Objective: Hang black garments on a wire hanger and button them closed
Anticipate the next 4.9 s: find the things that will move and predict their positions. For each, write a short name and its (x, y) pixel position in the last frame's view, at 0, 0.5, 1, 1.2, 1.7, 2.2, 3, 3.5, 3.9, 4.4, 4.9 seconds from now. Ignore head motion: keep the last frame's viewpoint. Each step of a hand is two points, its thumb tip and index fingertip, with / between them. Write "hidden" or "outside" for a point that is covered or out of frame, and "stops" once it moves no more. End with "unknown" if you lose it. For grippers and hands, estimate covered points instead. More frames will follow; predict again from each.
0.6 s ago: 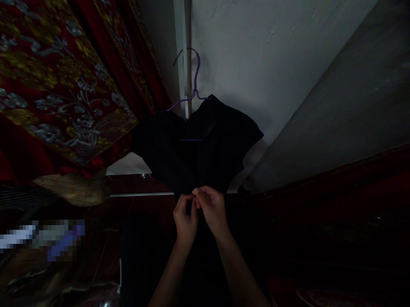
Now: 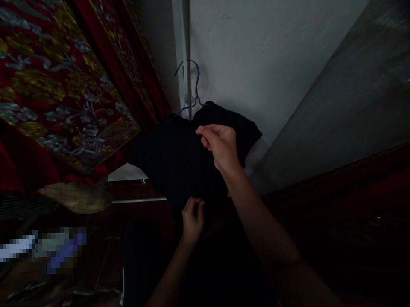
black short-sleeved garment: (191, 171) (195, 174) (191, 178) (192, 177) (188, 168) (196, 170) (198, 229) (181, 242) (181, 250) (176, 249) (191, 242)
left hand: (202, 202)/(204, 203) (194, 128)/(197, 122) (189, 130)/(191, 131) (186, 131)/(187, 132) (177, 113)/(178, 115) unknown
right hand: (199, 126)/(196, 134) (199, 121)/(201, 133) (195, 139)/(196, 146) (192, 139)/(194, 144) (195, 152)/(196, 157) (192, 194)/(192, 200) (201, 191)/(194, 197) (183, 198)/(185, 210) (168, 213)/(177, 227) (190, 223)/(192, 222) (219, 215)/(213, 212)

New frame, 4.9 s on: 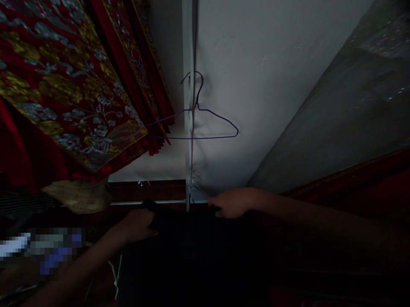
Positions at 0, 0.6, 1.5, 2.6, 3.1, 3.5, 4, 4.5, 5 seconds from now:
black short-sleeved garment: (191, 243) (188, 190) (205, 189) (208, 188) (217, 183) (195, 180) (205, 163) (170, 218) (170, 206)
purple wire hanger: (195, 119) (195, 119) (214, 121) (200, 119) (195, 115) (192, 115) (209, 85) (156, 156) (128, 159)
left hand: (161, 228)/(155, 219) (151, 175)/(142, 180) (154, 157)/(155, 143) (161, 132)/(162, 132) (160, 126)/(158, 131) (146, 131)/(147, 137) (146, 116)/(144, 103) (170, 155)/(170, 145) (140, 149)/(140, 141)
right hand: (219, 217)/(213, 214) (207, 153)/(198, 148) (225, 154)/(222, 154) (253, 142)/(250, 132) unknown

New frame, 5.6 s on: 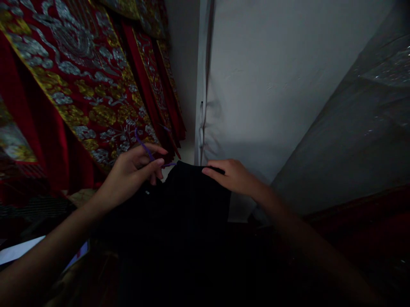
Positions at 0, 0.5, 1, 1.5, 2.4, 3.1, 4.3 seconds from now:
black short-sleeved garment: (176, 217) (192, 185) (200, 194) (206, 193) (204, 195) (205, 193) (200, 186)
purple wire hanger: (155, 164) (187, 119) (200, 137) (205, 140) stops
left hand: (168, 161)/(167, 154) (156, 182)/(159, 172) (197, 203)/(201, 189) (209, 226)/(210, 221) (209, 235)/(212, 239) (204, 233)/(206, 231) (214, 210)/(213, 205)
right hand: (202, 173)/(209, 179) (242, 128)/(238, 136) (254, 149)/(247, 153) (223, 209)/(221, 206) (221, 204)/(218, 206) (209, 229)/(207, 229) (215, 153)/(212, 160)

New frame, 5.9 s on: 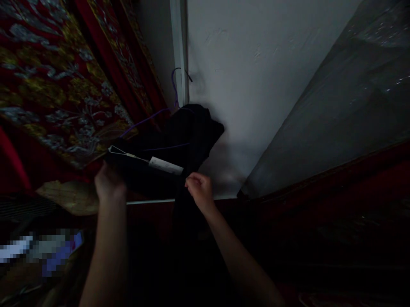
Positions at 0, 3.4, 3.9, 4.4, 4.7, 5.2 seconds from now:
black short-sleeved garment: (176, 158) (191, 167) (191, 159) (140, 218) (193, 172) (189, 174)
purple wire hanger: (174, 113) (180, 111) (132, 117) (162, 144) (211, 118) (186, 117)
left hand: (117, 161)/(128, 163) (140, 131)/(142, 132) (142, 114)/(144, 125) (194, 117)/(206, 129) (147, 125)/(169, 133) (160, 172)/(162, 170)
right hand: (188, 180)/(188, 187) (241, 131)/(222, 140) (228, 100)/(202, 127) (197, 163)/(198, 139) (231, 147)/(241, 122) (218, 155)/(224, 126)

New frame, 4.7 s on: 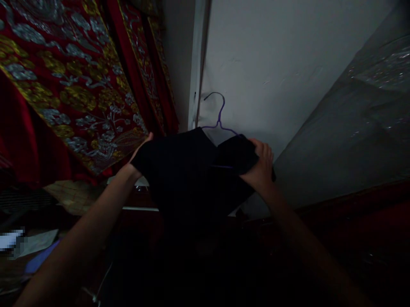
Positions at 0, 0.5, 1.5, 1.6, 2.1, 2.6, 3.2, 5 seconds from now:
black short-sleeved garment: (195, 183) (191, 185) (185, 182) (190, 184) (189, 178) (192, 177) (193, 184) (193, 240)
purple wire hanger: (219, 135) (195, 132) (198, 135) stops
left hand: (158, 134)/(176, 143) (162, 180)/(164, 178) (175, 227)/(172, 214) (186, 229)/(188, 222) (190, 223)/(192, 223) (196, 200)/(194, 189) (196, 145)/(197, 149) (196, 198)/(198, 189)
right hand: (234, 163)/(246, 140) (222, 170)/(230, 143) (185, 217)/(186, 234) (186, 216)/(187, 234) (193, 199)/(189, 206) (200, 146)/(196, 155) (199, 148)/(198, 157) (197, 201)/(190, 204)

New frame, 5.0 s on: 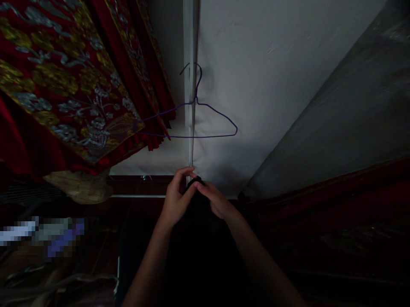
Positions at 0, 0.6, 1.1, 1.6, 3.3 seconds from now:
black short-sleeved garment: (194, 222) (188, 185) (192, 181) (186, 182) (198, 163)
purple wire hanger: (194, 115) (194, 115) (194, 115) hidden (190, 104)
right hand: (197, 185)/(190, 189) (196, 145)/(191, 141) (213, 149)/(213, 151) (210, 149)/(216, 156) unknown

